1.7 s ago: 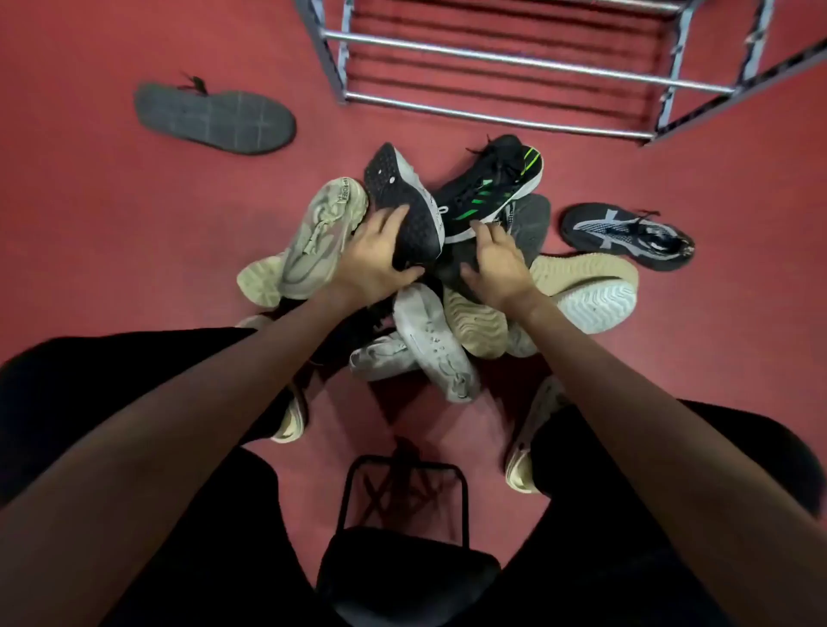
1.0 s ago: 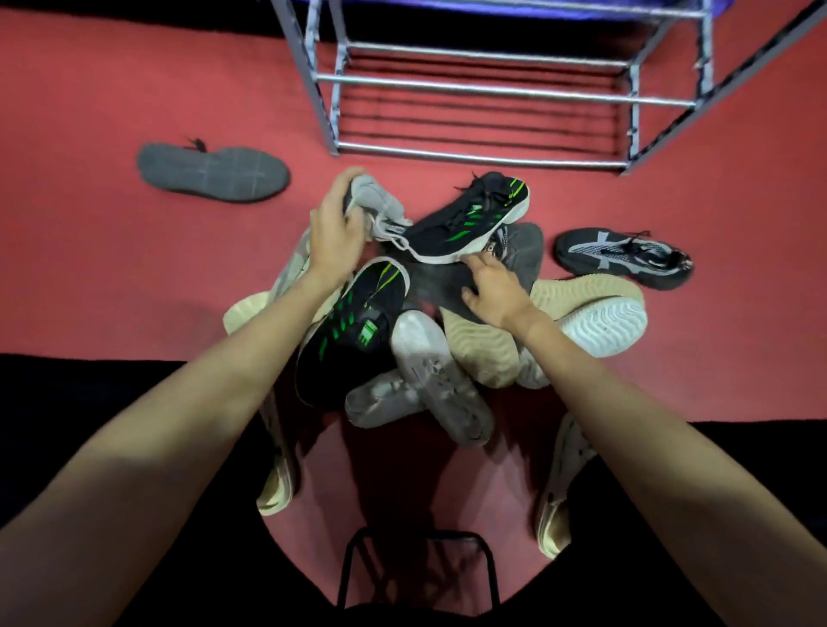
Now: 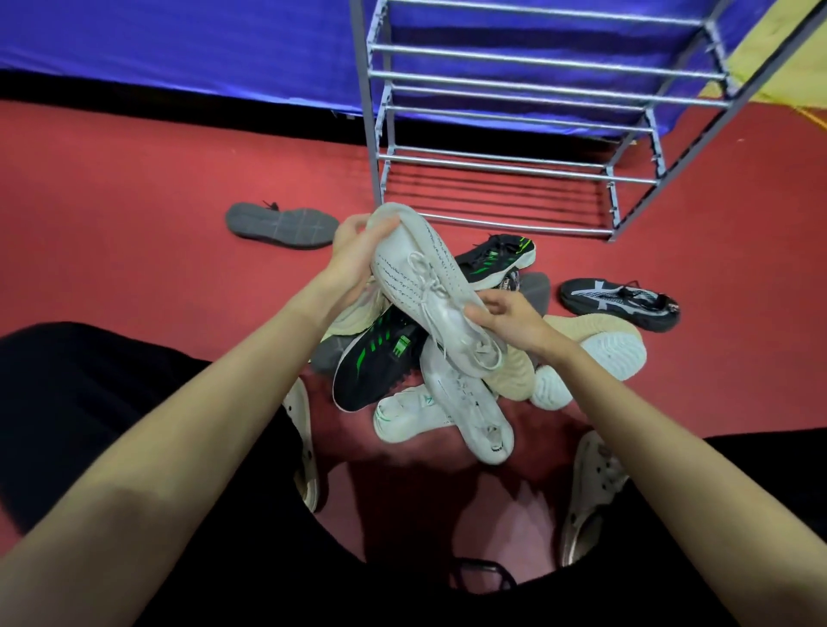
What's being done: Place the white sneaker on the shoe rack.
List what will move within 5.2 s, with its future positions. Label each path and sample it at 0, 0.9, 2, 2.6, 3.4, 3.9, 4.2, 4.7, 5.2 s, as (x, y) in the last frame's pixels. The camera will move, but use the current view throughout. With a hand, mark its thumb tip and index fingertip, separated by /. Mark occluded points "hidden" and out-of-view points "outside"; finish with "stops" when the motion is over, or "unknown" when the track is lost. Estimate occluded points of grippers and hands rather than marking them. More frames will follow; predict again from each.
white sneaker with green tag: (433, 287) (438, 318) (473, 326) (382, 329) (393, 322) (429, 291) (430, 290) (436, 290) (490, 250)
white sneaker with green tag: (412, 412) (412, 412) (412, 412) (402, 415) (462, 397) (548, 341) (504, 302) (495, 294) (551, 272)
plain white sneaker: (602, 359) (600, 360) (593, 405) (603, 394) stops
plain white sneaker: (468, 403) (468, 403) (468, 403) (468, 403) (509, 420) (473, 395) stops
left hand: (397, 223)/(384, 228) (426, 336)/(430, 335) (443, 349)/(449, 340) (358, 357)/(359, 351) (375, 336)/(376, 328) (409, 307)/(412, 294) (412, 305)/(407, 289) (432, 316)/(438, 304) (476, 276)/(489, 264)
right hand: (465, 310)/(457, 304) (535, 360)/(550, 353) (565, 411)/(561, 422) (417, 436)/(409, 396) (443, 395)/(475, 400) (556, 325)/(598, 334) (505, 320)/(525, 331) (484, 329)/(528, 321) (569, 282)/(571, 287)

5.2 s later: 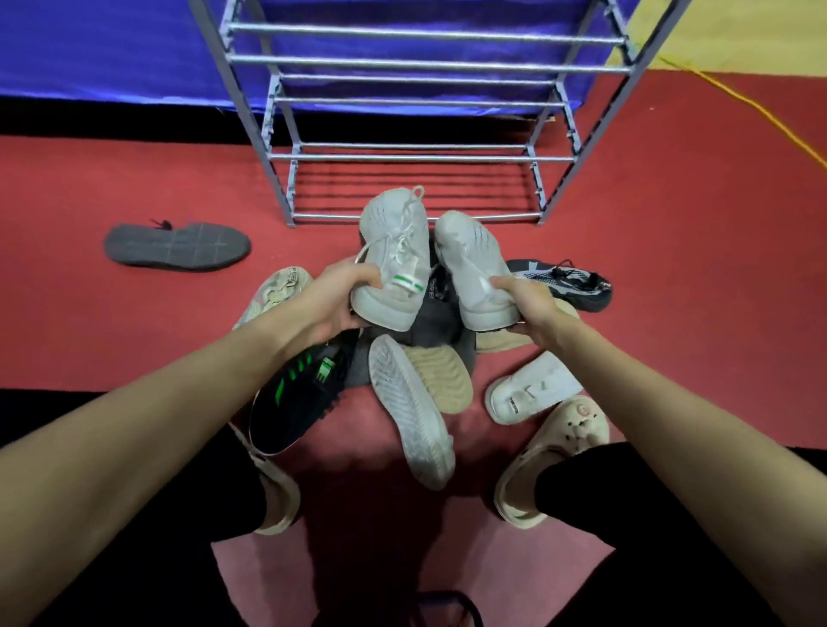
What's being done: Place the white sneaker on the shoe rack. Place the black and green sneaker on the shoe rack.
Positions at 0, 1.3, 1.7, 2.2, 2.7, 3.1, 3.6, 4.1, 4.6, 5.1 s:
white sneaker with green tag: (393, 256) (483, 175) (488, 178) (485, 180) (477, 175) stops
white sneaker with green tag: (473, 269) (526, 175) stops
black and green sneaker: (410, 261) (410, 261) (410, 261) (410, 261) (410, 261) (410, 261) (410, 261) (409, 259) (437, 240) (509, 224)
black and green sneaker: (302, 388) (302, 388) (302, 388) (302, 388) (302, 388) (302, 388) (304, 388) (313, 381) (336, 359) (422, 348)
left hand: (381, 288)/(395, 273) (474, 206)/(476, 198) (482, 199)/(483, 196) (476, 206)/(475, 202) (476, 211)/(487, 215) (385, 253)/(402, 251) (337, 316)/(324, 287) (333, 330)/(327, 312) (357, 303)/(364, 292) (484, 362)/(501, 360)
right hand: (491, 279)/(496, 283) (533, 197)/(532, 195) (527, 188)/(524, 196) (531, 210)/(533, 213) (520, 229)/(521, 232) (473, 282)/(481, 269) (408, 312)/(416, 282) (377, 303)/(372, 266) (439, 248)/(429, 234) (518, 239)/(517, 239)

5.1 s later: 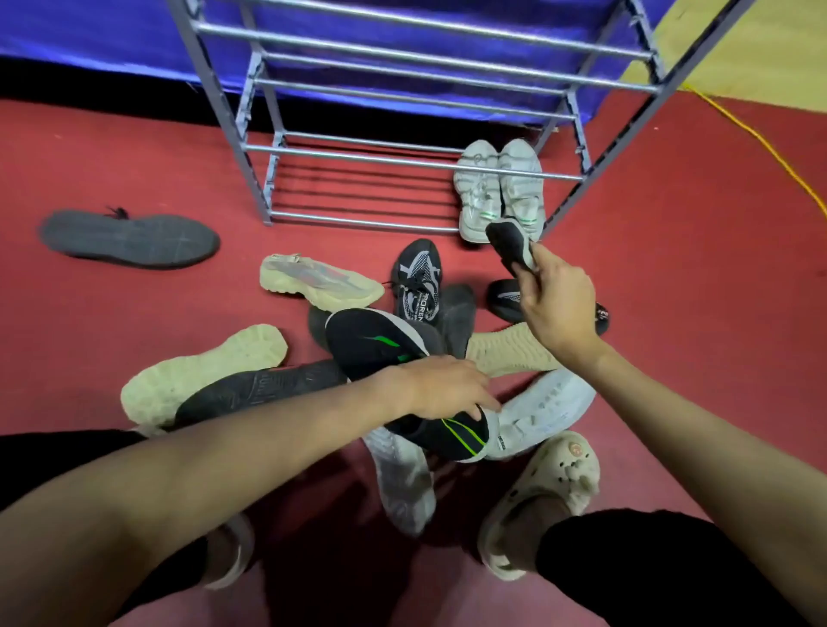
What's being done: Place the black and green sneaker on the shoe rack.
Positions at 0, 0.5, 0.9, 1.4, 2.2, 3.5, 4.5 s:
black and green sneaker: (514, 248) (468, 221) (398, 234) (324, 288) (312, 277) (324, 180) (314, 179)
black and green sneaker: (407, 381) (412, 394) (412, 394) (412, 394) (423, 326) (367, 175) (363, 181)
left hand: (477, 404)/(495, 401) (348, 316)/(352, 273) (337, 329)/(313, 248) (292, 343)/(302, 342) (298, 288)/(301, 296) (310, 202)/(316, 188) (276, 239)/(289, 229)
right hand: (525, 269)/(525, 270) (492, 238)/(503, 270) (424, 221)/(428, 248) (418, 348)/(423, 347) (432, 388)/(460, 335) (353, 181)/(377, 183) (362, 232)/(372, 222)

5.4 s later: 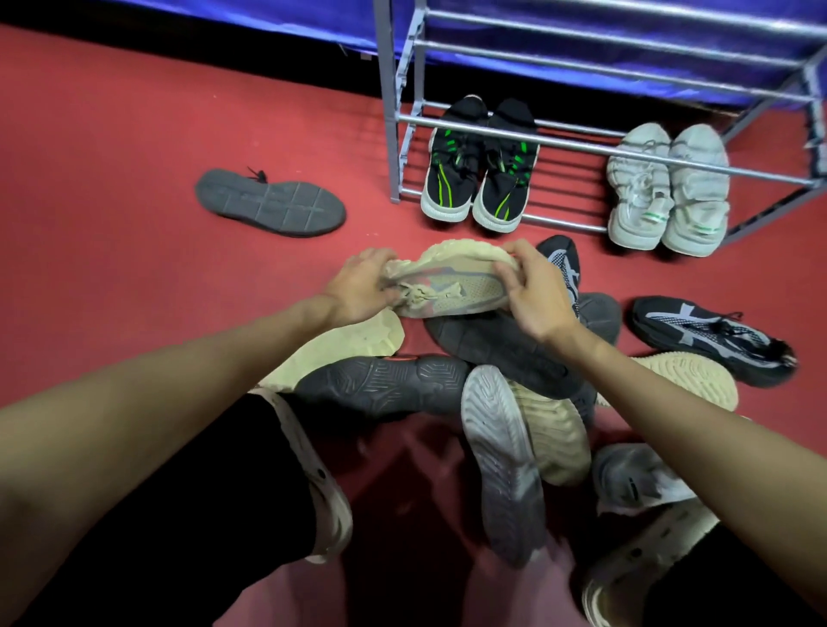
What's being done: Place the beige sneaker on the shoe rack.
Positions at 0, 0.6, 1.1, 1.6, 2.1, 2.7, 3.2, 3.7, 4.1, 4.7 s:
beige sneaker: (450, 279) (351, 256) (292, 280) (281, 259) (352, 282) (368, 303) (422, 280) (489, 150) (484, 44) (474, 46)
beige sneaker: (336, 346) (336, 346) (325, 347) (353, 297) (458, 312) (461, 314) (555, 287) (622, 168) (575, 56) (544, 50)
left hand: (400, 291)/(395, 257) (309, 244)/(306, 258) (272, 280)/(267, 301) (254, 255)/(258, 279) (323, 270)/(321, 294) (350, 289)/(356, 312) (389, 294)/(407, 296) (446, 166)/(452, 170) (453, 76)/(454, 92) (440, 75)/(447, 85)
right hand: (499, 260)/(494, 256) (445, 214)/(429, 224) (362, 338)/(387, 325) (424, 322)/(401, 291) (506, 348)/(500, 311) (463, 377)/(509, 318) (534, 304)/(565, 321) (584, 192)/(604, 217) (539, 84)/(578, 104) (516, 84)/(558, 99)

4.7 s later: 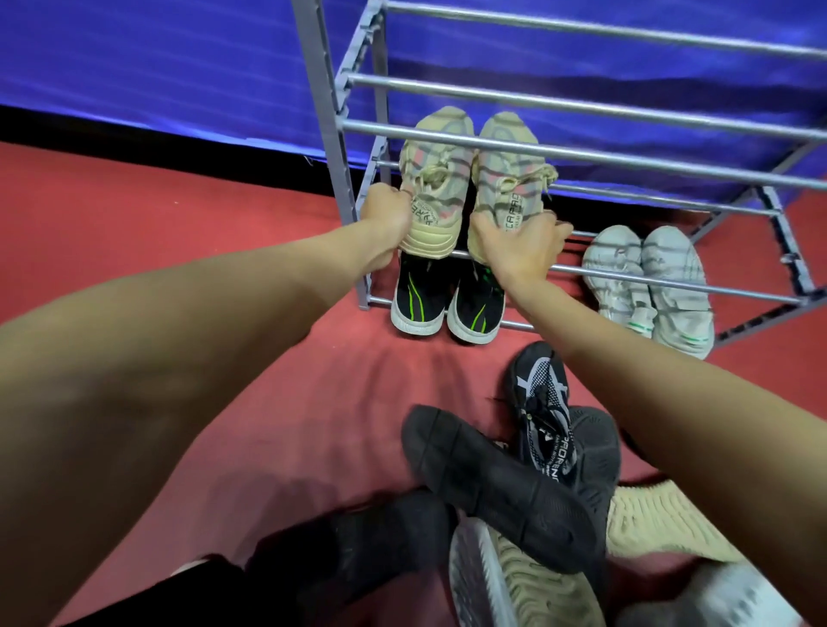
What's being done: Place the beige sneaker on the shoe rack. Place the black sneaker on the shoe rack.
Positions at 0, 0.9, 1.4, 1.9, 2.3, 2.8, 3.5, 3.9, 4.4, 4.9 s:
beige sneaker: (435, 181) (433, 198) stops
beige sneaker: (509, 184) (507, 209) stops
black sneaker with orange marks: (499, 487) (493, 486) (500, 496) (457, 490) (470, 474) (509, 478) (489, 492) (452, 463) (365, 369) (386, 377)
black sneaker with orange marks: (220, 316) (220, 316) (220, 316) (220, 316) (220, 316) (220, 316) (220, 316) (220, 316) (221, 315) (267, 348)
black sneaker with red tabs: (351, 549) (351, 549) (351, 549) (351, 549) (351, 549) (365, 542) (340, 517) stops
left hand: (403, 198)/(411, 210) (407, 432)/(415, 409) (447, 493)/(449, 495) (451, 502)/(452, 499) (460, 505)/(457, 483) outside/(340, 512) (294, 477)/(299, 447) (298, 446)/(303, 440) (263, 350)/(279, 293) (302, 400)/(319, 320)
right hand: (483, 210)/(527, 220) (522, 457)/(553, 416) (531, 541)/(545, 501) (534, 626)/(507, 570) (484, 555)/(485, 518) (529, 521)/(525, 492) (520, 536)/(513, 506) (481, 506)/(472, 486) (395, 417)/(390, 396) (415, 428)/(412, 408)

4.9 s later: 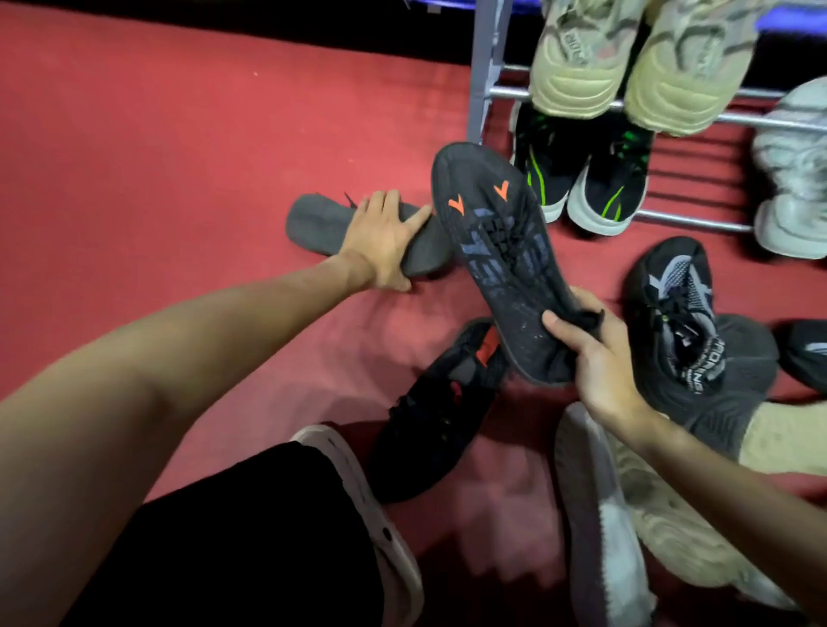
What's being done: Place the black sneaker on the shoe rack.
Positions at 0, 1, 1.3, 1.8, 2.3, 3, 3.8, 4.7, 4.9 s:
black sneaker with orange marks: (508, 262) outside outside outside outside outside outside outside outside
black sneaker with orange marks: (368, 234) outside (738, 469) (804, 522) (793, 517) outside outside outside outside
left hand: (407, 288)/(424, 203) (748, 394)/(800, 431) (717, 386)/(708, 371) (802, 596)/(662, 492) (696, 552)/(656, 517) outside outside outside outside
right hand: (542, 318)/(542, 296) outside outside outside outside outside outside outside outside

